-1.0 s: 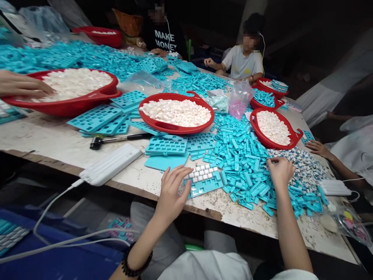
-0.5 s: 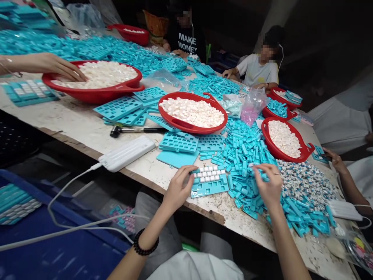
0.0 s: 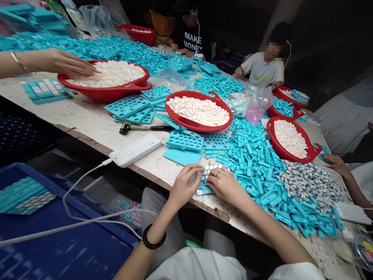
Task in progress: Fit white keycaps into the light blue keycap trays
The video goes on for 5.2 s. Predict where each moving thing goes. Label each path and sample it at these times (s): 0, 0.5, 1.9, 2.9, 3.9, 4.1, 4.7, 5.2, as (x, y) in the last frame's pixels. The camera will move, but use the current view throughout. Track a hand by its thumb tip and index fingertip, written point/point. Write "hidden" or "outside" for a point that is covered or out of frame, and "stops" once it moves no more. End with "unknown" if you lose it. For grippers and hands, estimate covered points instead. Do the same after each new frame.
light blue keycap tray with white keys: (209, 180) (209, 179) (210, 180) (213, 180) (213, 179) (213, 179) (215, 178) (217, 181)
left hand: (200, 173)/(205, 172) (203, 173)/(206, 168) (202, 171)/(206, 166) (201, 188)/(206, 181) (199, 188)/(207, 185) (199, 189)/(207, 185) (199, 194)/(207, 187) (209, 176)/(214, 172)
right hand: (206, 183)/(208, 184) (205, 184)/(206, 185) (205, 185)/(206, 185) (210, 186)/(206, 180) (210, 186)/(206, 182) (213, 187)/(205, 181) (213, 192)/(204, 182) (283, 172)/(283, 169)

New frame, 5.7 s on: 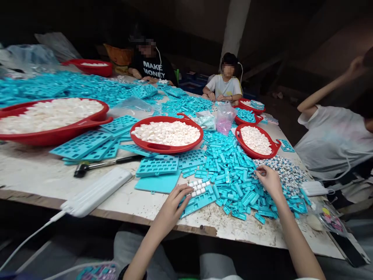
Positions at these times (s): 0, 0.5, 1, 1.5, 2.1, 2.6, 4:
white keycap: hidden hidden hidden hidden (153, 135) (194, 197) hidden
left hand: (190, 197)/(196, 191) (193, 199)/(193, 186) (191, 200)/(193, 187) (152, 142)/(154, 136) (157, 136)/(158, 139) (193, 192)/(192, 196) (194, 206)/(201, 196)
right hand: (256, 170)/(256, 170) (199, 201)/(195, 200) (197, 202)/(194, 200) (201, 199)/(196, 200) (200, 203)/(196, 201) (202, 204)/(198, 194) (201, 201)/(196, 198)

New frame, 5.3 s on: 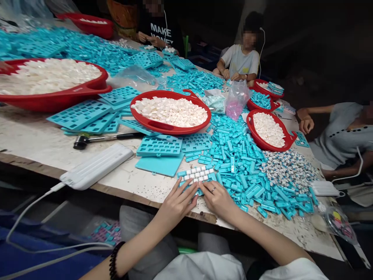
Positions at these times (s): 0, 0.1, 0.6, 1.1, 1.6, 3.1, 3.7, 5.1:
small white and blue key switch: hidden hidden hidden hidden (281, 161) (204, 186) hidden hidden
left hand: (196, 195)/(205, 184) (196, 195)/(205, 186) (196, 198)/(203, 187) (197, 197)/(206, 184) (195, 198)/(204, 186) (193, 199)/(205, 187) (193, 197)/(206, 187) (170, 117)/(165, 111)
right hand: (206, 192)/(196, 183) (205, 192)/(197, 183) (202, 194)/(200, 182) (260, 177)/(253, 171) (279, 163)/(276, 159) (206, 187)/(203, 187) (208, 187)/(206, 185) (207, 189)/(206, 186)

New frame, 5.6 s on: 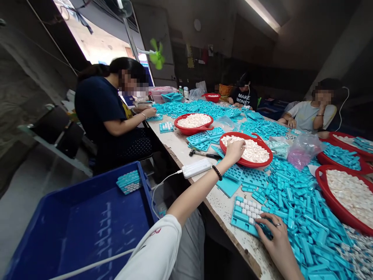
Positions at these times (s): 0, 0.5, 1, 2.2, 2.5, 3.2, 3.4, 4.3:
white keycap: hidden (243, 152) (261, 215) hidden hidden hidden hidden hidden
left hand: (244, 147)/(246, 146) (246, 153)/(249, 151) (262, 221)/(262, 215) (254, 225)/(261, 222) (253, 225)/(260, 223) (257, 237)/(259, 223) (256, 240)/(259, 224) (258, 237)/(261, 225)
right hand: (257, 225)/(255, 223) (257, 225)/(256, 222) (268, 223)/(265, 212) (260, 222)/(257, 220) (263, 229)/(256, 219) (264, 236)/(256, 226) stops

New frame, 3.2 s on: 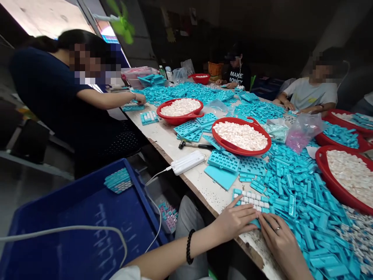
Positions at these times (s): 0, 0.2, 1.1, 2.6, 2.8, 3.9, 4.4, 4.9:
small white and blue key switch: hidden hidden hidden (356, 231) (355, 230) (260, 212) hidden hidden
left hand: (257, 229)/(259, 214) (257, 232)/(259, 215) (259, 230)/(261, 216) (256, 210)/(259, 202) (261, 208)/(261, 195) (259, 209)/(263, 197) (258, 207)/(262, 197) (257, 206)/(261, 197)
right hand: (264, 228)/(256, 217) (264, 228)/(256, 217) (266, 229)/(256, 217) (358, 234)/(353, 230) (357, 230)/(353, 228) (262, 216)/(256, 210) (262, 215)/(260, 212) (261, 213)/(258, 213)

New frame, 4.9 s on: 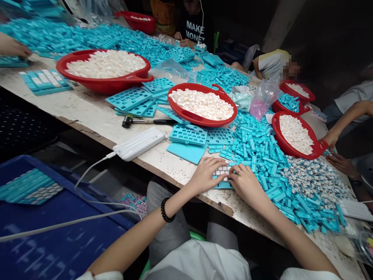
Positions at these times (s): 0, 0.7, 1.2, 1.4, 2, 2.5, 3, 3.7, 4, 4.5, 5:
white keycap: hidden hidden hidden hidden hidden (236, 172) (231, 178) hidden hidden hidden hidden
left hand: (226, 174)/(229, 165) (186, 106)/(187, 107) (187, 108)/(189, 105) (193, 104)/(195, 101) (241, 172)/(239, 170) (229, 171)/(232, 169) (225, 183)/(232, 178) (227, 188)/(234, 179) (228, 189)/(233, 181) (228, 188)/(234, 180) (227, 188)/(233, 177)
right hand: (229, 178)/(227, 179) (230, 180)/(227, 180) (230, 182)/(227, 180) (230, 183)/(226, 180) (239, 181)/(238, 176) (238, 175)/(236, 172) (233, 179)/(231, 177) (231, 179)/(228, 180) (232, 182)/(226, 179) (236, 186)/(226, 179) (236, 189)/(225, 179)

